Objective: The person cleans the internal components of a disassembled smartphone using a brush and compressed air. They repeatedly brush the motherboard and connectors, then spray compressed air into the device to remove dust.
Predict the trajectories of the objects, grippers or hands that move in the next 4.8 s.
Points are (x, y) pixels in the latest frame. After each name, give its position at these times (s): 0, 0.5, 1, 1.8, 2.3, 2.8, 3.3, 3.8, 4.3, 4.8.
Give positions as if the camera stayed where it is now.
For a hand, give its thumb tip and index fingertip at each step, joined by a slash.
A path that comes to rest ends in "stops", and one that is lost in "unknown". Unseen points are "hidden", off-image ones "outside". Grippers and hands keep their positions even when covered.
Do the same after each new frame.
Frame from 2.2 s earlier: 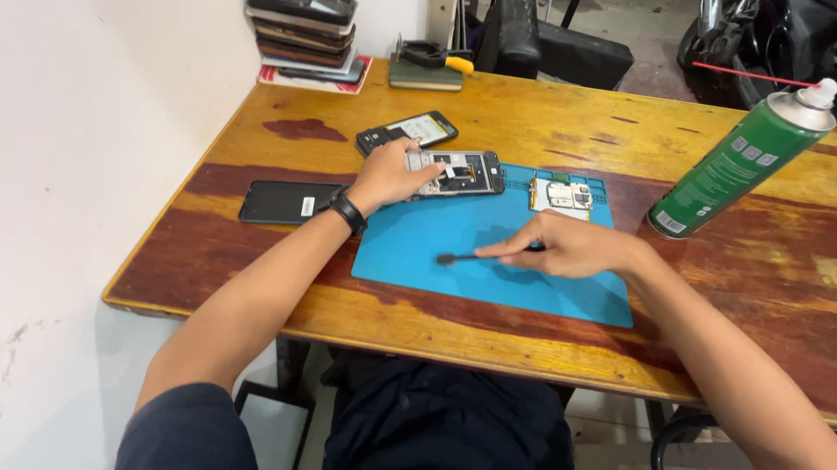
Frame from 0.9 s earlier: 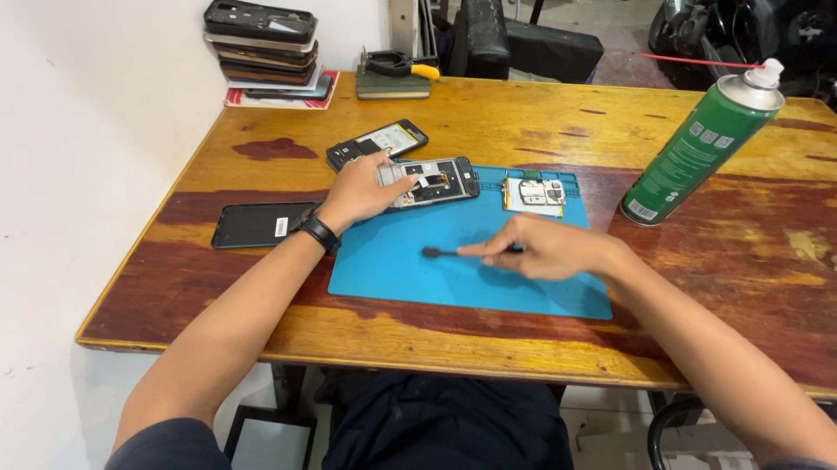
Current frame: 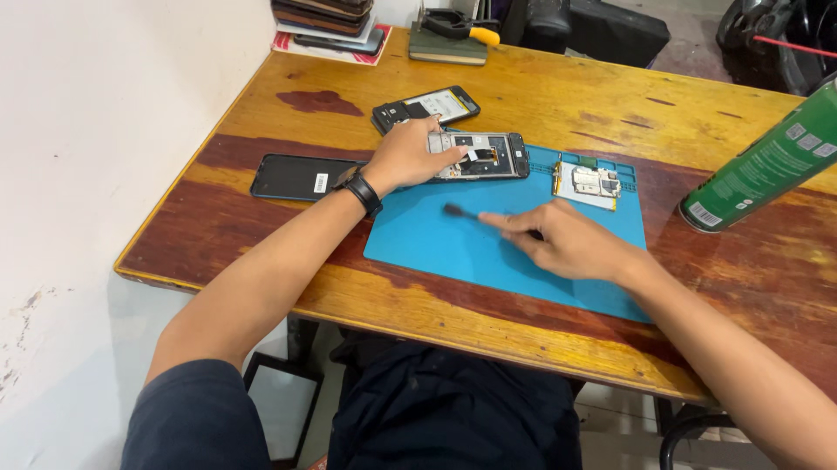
small black cleaning brush: (492, 222) (484, 232) (523, 241) (560, 206) (569, 209) (567, 210) (539, 218) (519, 235) (497, 231) (480, 216)
left hand: (462, 154)/(435, 144) (462, 154)/(436, 139) (458, 166)/(421, 159) (462, 169)/(429, 155) (467, 169)/(433, 150) (462, 171)/(428, 150) (458, 169)/(429, 146) stops
right hand: (507, 242)/(477, 224) (504, 244)/(469, 224) (537, 261)/(508, 249) (570, 225)/(541, 212) (588, 224)/(557, 212) (582, 228)/(553, 215) (550, 237)/(522, 225) (537, 255)/(505, 240) (512, 252)/(480, 232) (501, 236)/(473, 218)

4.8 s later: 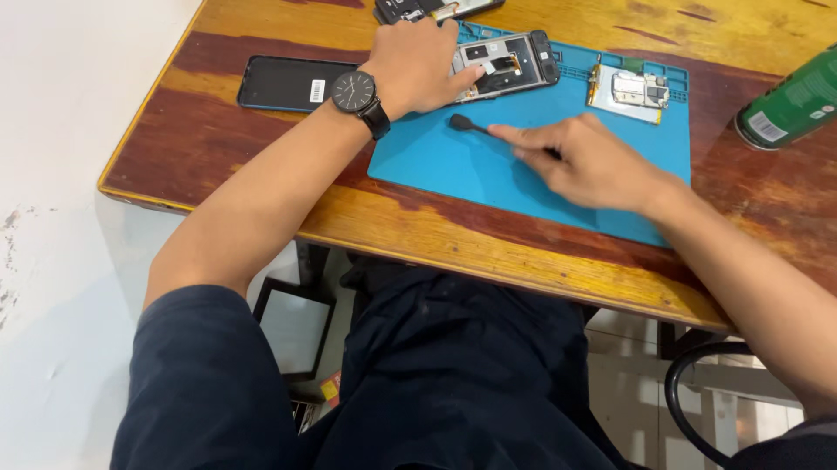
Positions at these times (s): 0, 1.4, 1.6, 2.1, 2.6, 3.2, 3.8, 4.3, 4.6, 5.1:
small black cleaning brush: (505, 137) (671, 161) (669, 166) (663, 186) (698, 198) (712, 199) (697, 192) (664, 177) (588, 197) (568, 192)
right hand: (527, 162)/(495, 139) (689, 141)/(699, 165) (681, 155)/(714, 183) (677, 173)/(722, 194) (715, 183)/(746, 202) (723, 182)/(756, 198) (707, 176)/(730, 190) (678, 164)/(699, 179) (611, 175)/(620, 182) (588, 172)/(601, 177)

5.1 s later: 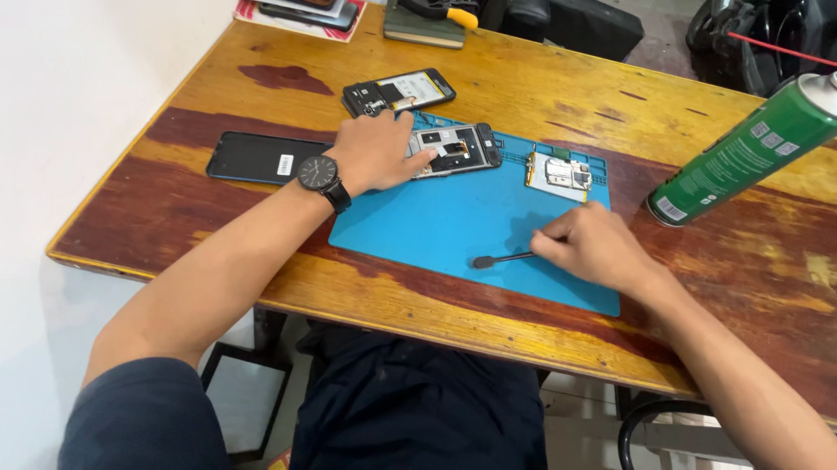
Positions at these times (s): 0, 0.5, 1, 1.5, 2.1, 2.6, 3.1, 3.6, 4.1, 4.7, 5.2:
small black cleaning brush: (523, 256) (543, 250) (520, 241) (541, 220) (597, 212) (582, 224) (565, 216) (528, 212) (493, 234) (486, 171) (448, 208)
right hand: (539, 239)/(551, 242) (559, 231)/(569, 239) (538, 220)/(551, 235) (552, 210)/(565, 224) (604, 198)/(617, 215) (596, 209)/(611, 224) (575, 199)/(587, 212) (539, 196)/(557, 212) (506, 208)/(523, 226) (496, 164)/(516, 183) (464, 193)/(487, 214)

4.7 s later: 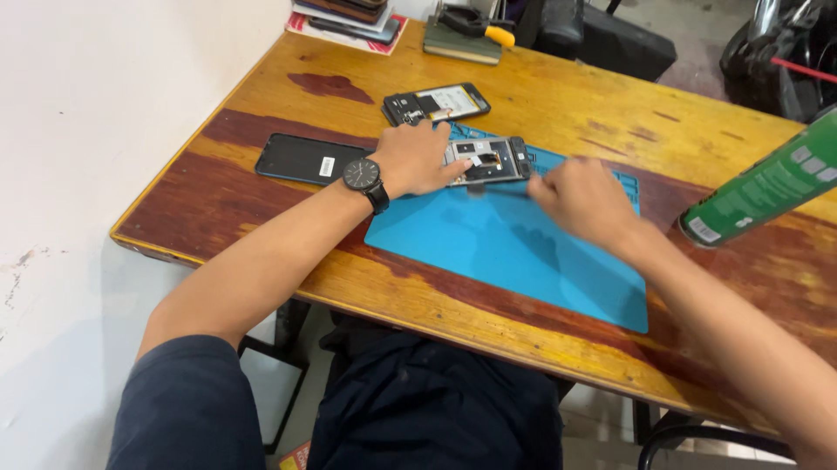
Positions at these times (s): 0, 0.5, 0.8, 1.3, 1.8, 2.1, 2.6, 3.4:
small black cleaning brush: (517, 188) (478, 221) (466, 250) (428, 249) (517, 270) (432, 257) (489, 276) (468, 302)
right hand: (528, 181)/(545, 201) (494, 208)/(515, 229) (483, 236)/(508, 251) (445, 232)/(464, 243) (536, 251)/(565, 272) (449, 233)/(475, 245) (487, 256)/(524, 263) (505, 346)/(456, 277)

